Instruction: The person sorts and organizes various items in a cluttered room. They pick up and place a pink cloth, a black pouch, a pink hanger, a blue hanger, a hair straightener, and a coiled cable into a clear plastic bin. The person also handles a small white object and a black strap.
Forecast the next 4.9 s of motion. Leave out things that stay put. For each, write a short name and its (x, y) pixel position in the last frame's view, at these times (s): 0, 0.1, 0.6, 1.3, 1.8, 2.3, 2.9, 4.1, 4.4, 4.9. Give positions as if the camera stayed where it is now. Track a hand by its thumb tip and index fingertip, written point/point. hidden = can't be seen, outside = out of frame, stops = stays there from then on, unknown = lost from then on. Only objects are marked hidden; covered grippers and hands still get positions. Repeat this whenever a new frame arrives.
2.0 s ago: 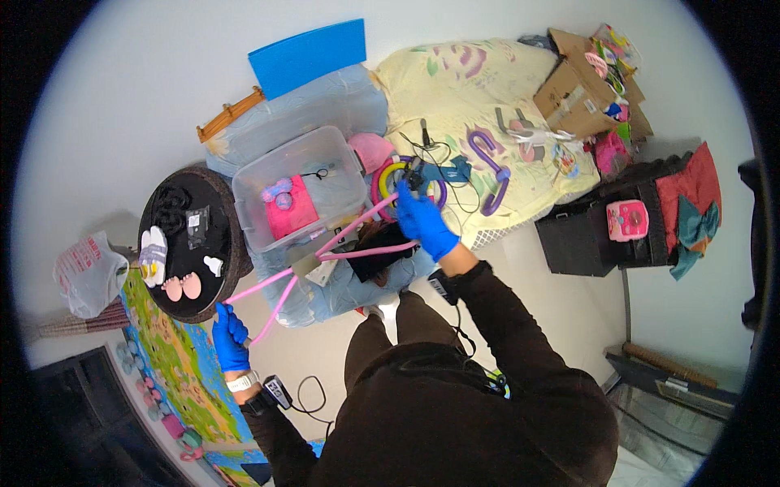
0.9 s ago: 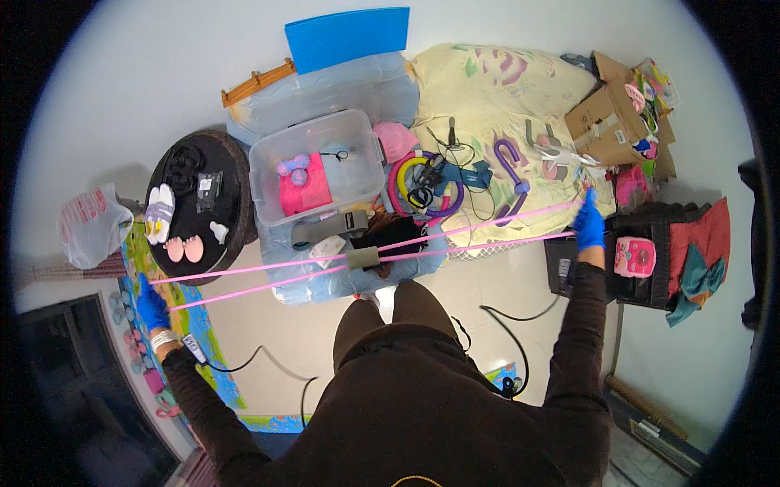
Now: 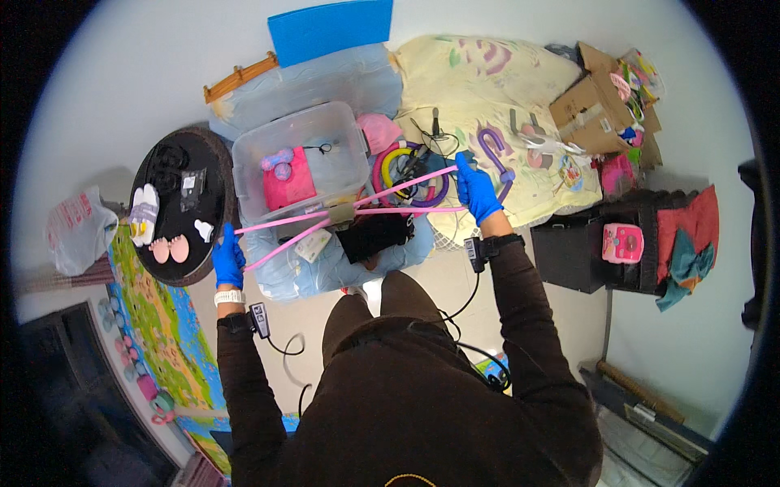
pink figure-8 resistance band: (341, 213) (339, 222) (340, 230) (337, 233) (339, 242) (337, 233) (335, 223) (357, 289) (353, 255) (336, 226)
left hand: (224, 231)/(231, 245) (229, 232)/(235, 247) (256, 256)/(264, 251) (272, 254)/(270, 255) (241, 262)/(239, 272) (234, 252)/(233, 261) (231, 246)/(229, 245) (165, 332)/(163, 326) (223, 283)/(228, 287) (210, 261)/(215, 266)
right hand: (463, 162)/(469, 180) (451, 164)/(459, 180) (424, 184)/(421, 196) (406, 202)/(407, 199) (423, 179)/(431, 187) (426, 169)/(433, 175) (422, 160)/(426, 164) (569, 179)/(566, 179) (481, 192)/(481, 190) (469, 154)/(468, 157)

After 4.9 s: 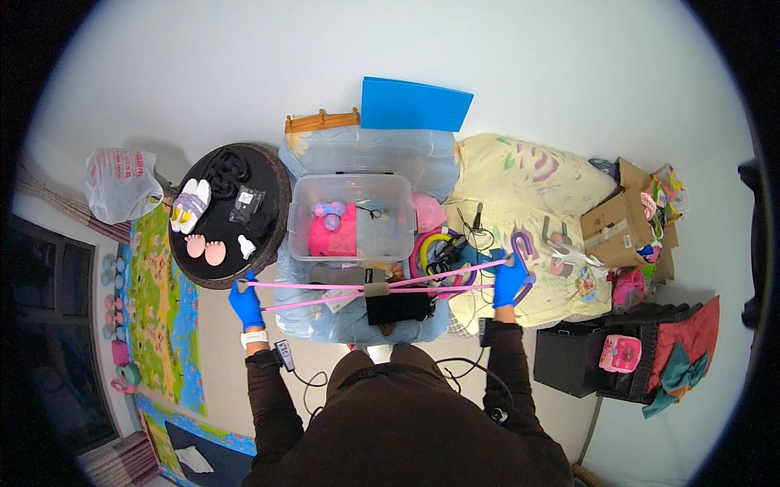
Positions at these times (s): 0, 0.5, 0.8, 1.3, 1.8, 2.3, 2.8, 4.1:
pink figure-8 resistance band: (377, 290) (387, 335) (375, 291) (377, 289) (380, 316) (374, 280) (376, 274) (482, 275)
left hand: (249, 278)/(250, 284) (167, 308)/(170, 304) (257, 276)/(259, 282) (245, 275)/(247, 279) (182, 296)/(188, 295) (333, 269)/(336, 269) (351, 278)/(362, 272) (282, 269)/(288, 266)
right hand: (504, 256)/(503, 258) (588, 283)/(587, 282) (496, 264)/(494, 266) (511, 252)/(508, 258) (549, 274)/(548, 270) (411, 269)/(410, 274) (379, 274)/(375, 271) (483, 266)/(473, 267)

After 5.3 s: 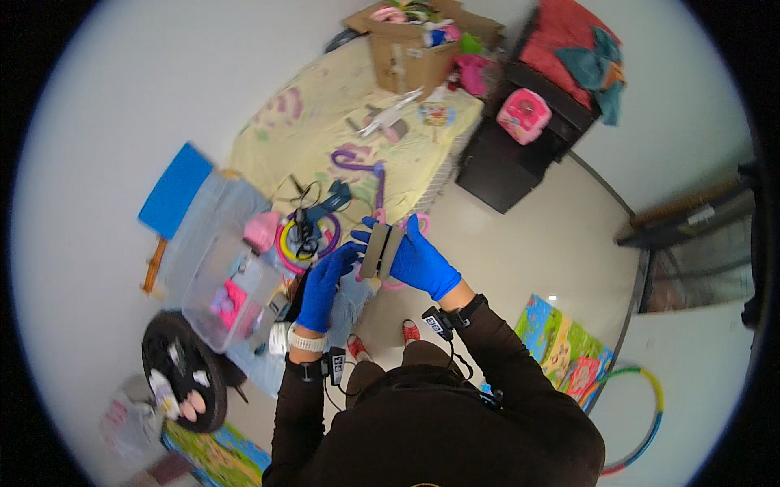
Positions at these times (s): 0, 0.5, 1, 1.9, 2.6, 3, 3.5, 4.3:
pink figure-8 resistance band: (384, 251) (344, 306) (271, 359) (173, 337) (167, 334) stops
left hand: (340, 260)/(351, 248) (327, 327)/(324, 311) (210, 386)/(224, 377) (210, 429)/(215, 423) (246, 445)/(251, 440) (240, 439)/(243, 436) (186, 439)/(180, 415) (217, 472)/(215, 458)
right hand: (401, 232)/(370, 225) (342, 286)/(321, 289) (317, 301)/(316, 301) (146, 339)/(152, 338) (188, 343)/(185, 343) (197, 337)/(191, 336) (157, 360)/(166, 392) (211, 474)/(202, 466)

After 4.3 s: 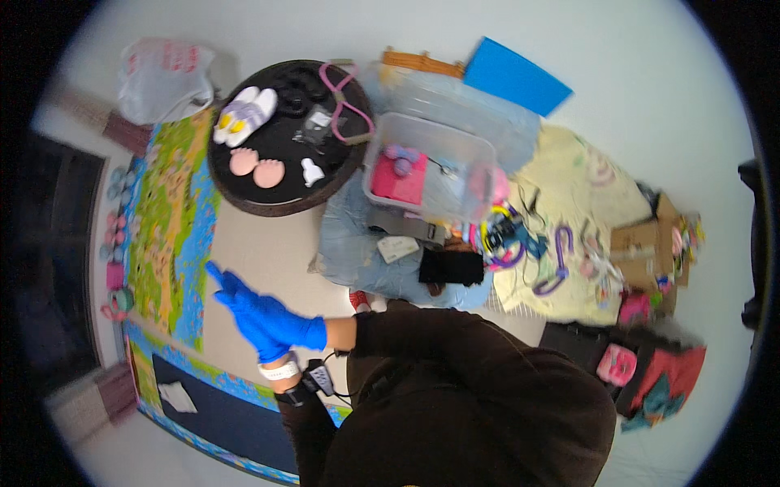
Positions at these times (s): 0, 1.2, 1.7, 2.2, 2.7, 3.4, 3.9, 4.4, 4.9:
black drawstring pouch: (451, 267) (451, 267) (445, 272) (429, 243) (435, 243) (435, 232) (434, 155) (417, 190) (405, 209)
black hand grip exerciser: (493, 241) (493, 241) (493, 241) (493, 241) (493, 241) (493, 241) (484, 244) (494, 263) (486, 279)
left hand: (237, 301)/(246, 275) (304, 273)/(318, 262) (398, 269)/(402, 266) (407, 255)/(404, 252) (410, 258)/(410, 254) (426, 243)/(424, 245) (437, 160)/(431, 155) (411, 185)/(408, 185) (394, 215)/(390, 212)
right hand: (233, 300)/(223, 269) (443, 296)/(449, 281) (459, 275)/(461, 269) (436, 250)/(432, 234) (457, 220)/(451, 204) (463, 217)/(451, 207) (485, 249)/(491, 251) (494, 263)/(493, 265) (478, 288)/(472, 286)

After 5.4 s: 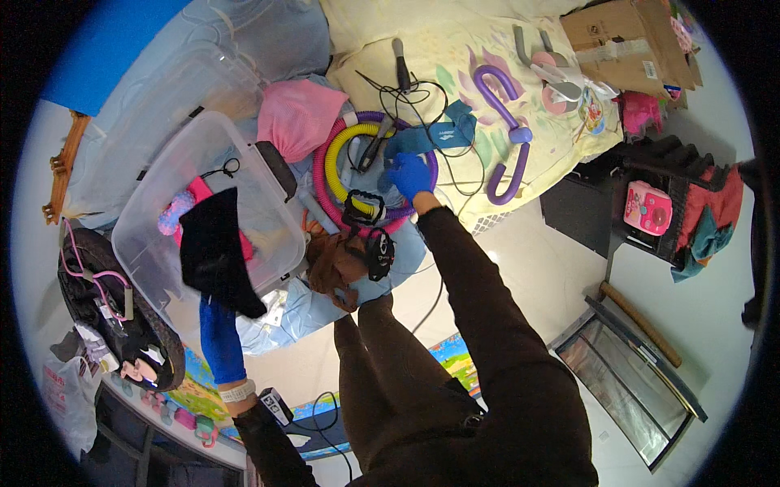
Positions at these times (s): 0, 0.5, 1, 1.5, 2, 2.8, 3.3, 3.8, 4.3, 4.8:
black drawstring pouch: (217, 250) (227, 225) stops
teal flat resistance band: (429, 136) (406, 379) (434, 404) (315, 416) (315, 435) (300, 449) outside (335, 462) (320, 389) (321, 387)
left hand: (207, 321)/(209, 298) (360, 371)/(325, 323) (311, 394)/(310, 382) (276, 414)/(282, 405) (304, 426)/(306, 411) (218, 452)/(221, 455) outside (198, 457)/(193, 449) (257, 411)/(258, 409) (262, 416)/(262, 411)
right hand: (388, 171)/(396, 162) (402, 394)/(384, 369) (569, 438)/(564, 398) (439, 449)/(420, 421) (341, 443)/(320, 426) (461, 358)/(473, 353) (690, 300)/(692, 282) (628, 285)/(626, 267) (417, 321)/(435, 316) (417, 345)/(413, 336)

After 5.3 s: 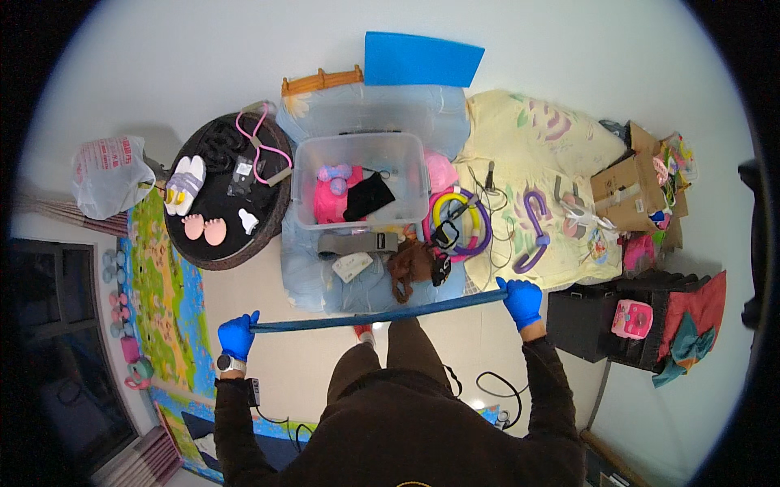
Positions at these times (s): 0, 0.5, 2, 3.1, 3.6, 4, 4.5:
teal flat resistance band: (380, 317) (379, 312) (377, 284) (384, 318) (373, 283) (383, 287) (407, 187)
left hand: (256, 317)/(246, 330) (270, 306)/(263, 317) (267, 284)/(256, 294) (199, 304)/(199, 308) (281, 295)/(278, 293) (369, 286)/(362, 279) (377, 271)/(373, 258)
right hand: (499, 283)/(511, 295) (486, 279)/(498, 292) (487, 258)/(499, 268) (563, 280)/(564, 284) (461, 280)/(469, 283) (401, 289)/(399, 299) (399, 202)/(404, 205)

